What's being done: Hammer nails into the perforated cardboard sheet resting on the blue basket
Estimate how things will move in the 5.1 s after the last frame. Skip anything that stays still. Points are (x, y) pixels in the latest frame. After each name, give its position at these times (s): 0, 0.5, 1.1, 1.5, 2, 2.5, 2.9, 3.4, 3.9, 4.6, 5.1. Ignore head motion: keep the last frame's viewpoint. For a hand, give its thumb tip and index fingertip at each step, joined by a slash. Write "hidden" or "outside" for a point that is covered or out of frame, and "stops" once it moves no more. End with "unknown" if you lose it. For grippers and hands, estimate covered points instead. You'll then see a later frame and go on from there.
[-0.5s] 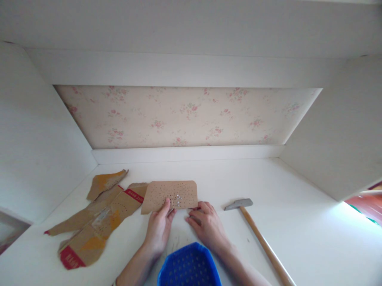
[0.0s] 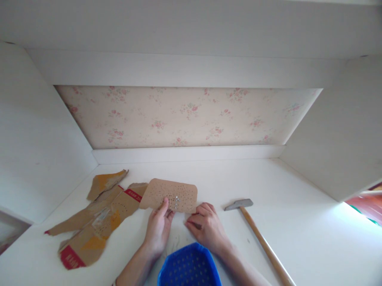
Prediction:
perforated cardboard sheet: (170, 195) (170, 195) (170, 195) (170, 195) (170, 195) (176, 197) (176, 198) (175, 197) (175, 198) (182, 204) (183, 204)
small bunch of steel nails: hidden (185, 216) (187, 213) (188, 212) (189, 210) hidden hidden hidden hidden hidden hidden
left hand: (168, 199)/(169, 193) (167, 198)/(168, 192) (167, 198)/(167, 192) (167, 198)/(167, 192) (169, 198)/(171, 195) (174, 200)/(175, 194) (177, 202)/(177, 195) (176, 201)/(176, 194) (178, 204)/(176, 197) (186, 212)/(189, 212) (186, 211)/(189, 212)
right hand: (187, 221)/(188, 226) (192, 217)/(186, 219) (194, 213)/(191, 216) (195, 213)/(193, 218) (196, 209)/(193, 212) (200, 205)/(199, 202) (200, 205)/(199, 205) (199, 205)/(199, 206) (199, 206)/(198, 206) (189, 218)/(191, 222) (189, 219)/(192, 228)

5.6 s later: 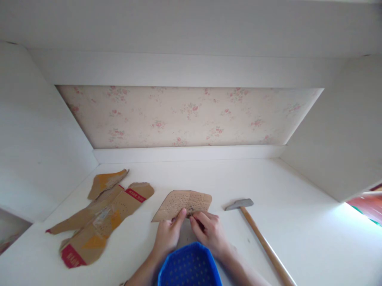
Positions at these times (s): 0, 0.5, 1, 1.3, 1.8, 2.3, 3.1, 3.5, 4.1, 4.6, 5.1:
perforated cardboard sheet: (183, 203) (182, 204) (168, 197) (162, 196) (161, 195) (166, 196) (170, 196) stops
left hand: (184, 210)/(186, 209) (184, 208)/(185, 214) (172, 200)/(173, 200) (166, 198)/(164, 194) (165, 199)/(163, 193) (169, 200)/(168, 194) (174, 202)/(172, 195) (176, 203)/(174, 194) (174, 201)/(171, 190) (175, 201)/(174, 191) (175, 202)/(175, 194)
right hand: (192, 218)/(195, 229) (192, 220)/(196, 233) (195, 214)/(194, 225) (197, 210)/(195, 219) (198, 212)/(195, 218) (197, 213)/(195, 218) (199, 208)/(197, 206) (197, 210)/(195, 204) (196, 211)/(194, 208) (195, 211)/(194, 210) (195, 211)/(194, 211)

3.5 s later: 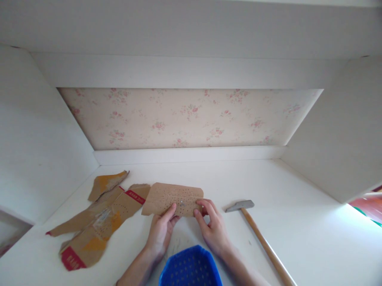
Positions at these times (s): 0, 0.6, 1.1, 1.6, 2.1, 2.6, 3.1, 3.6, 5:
right hand: (198, 212)/(195, 205) (196, 213)/(195, 209) (196, 212)/(195, 212) (196, 213)/(195, 213) stops

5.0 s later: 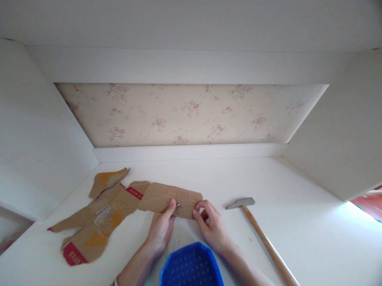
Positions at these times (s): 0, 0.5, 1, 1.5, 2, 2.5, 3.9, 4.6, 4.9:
perforated cardboard sheet: (171, 199) (180, 206) (182, 206) (169, 197) (165, 196) (167, 196) (176, 201) (179, 205) (179, 201)
steel nail: hidden hidden (193, 209) (200, 199) (197, 203) (197, 207) hidden hidden hidden
left hand: (174, 199)/(174, 193) (185, 213)/(185, 207) (179, 213)/(181, 209) (174, 199)/(169, 192) (172, 198)/(167, 189) (172, 198)/(169, 188) (184, 206)/(184, 203) stops
right hand: (196, 212)/(195, 212) (195, 212)/(195, 207) (196, 212)/(194, 212) (203, 205)/(201, 205) (202, 205)/(200, 207) (202, 207)/(198, 209) (188, 219)/(192, 219) (192, 215)/(192, 223) (192, 216)/(192, 226)

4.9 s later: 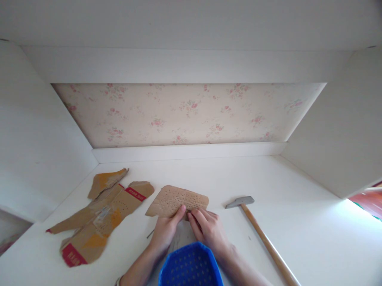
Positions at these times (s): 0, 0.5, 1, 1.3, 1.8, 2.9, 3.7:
perforated cardboard sheet: (178, 201) (177, 203) (176, 202) (166, 198) (166, 198) (175, 200) (168, 189)
left hand: (182, 206)/(182, 203) (180, 204)/(178, 202) (181, 204)/(179, 202) (173, 199)/(168, 194) (171, 201)/(167, 195) (181, 203)/(182, 202) (166, 198)/(170, 195)
right hand: (191, 216)/(191, 226) (191, 219)/(191, 227) (191, 219)/(191, 227) (195, 214)/(195, 222) (196, 211)/(194, 216) (195, 216)/(197, 228) (203, 202)/(201, 210)

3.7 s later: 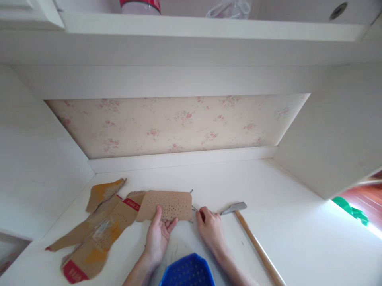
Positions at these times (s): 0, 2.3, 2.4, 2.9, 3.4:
perforated cardboard sheet: (166, 205) outside stops
steel nail: hidden (166, 231) (174, 232) (183, 213) hidden
left hand: (164, 209)/(168, 206) (165, 236)/(163, 248) (172, 231)/(171, 241) (178, 214)/(177, 218) (165, 199)/(165, 204)
right hand: (199, 211)/(198, 218) outside/(267, 279) (271, 271)/(266, 264) (276, 255)/(270, 256) (273, 251)/(269, 254)

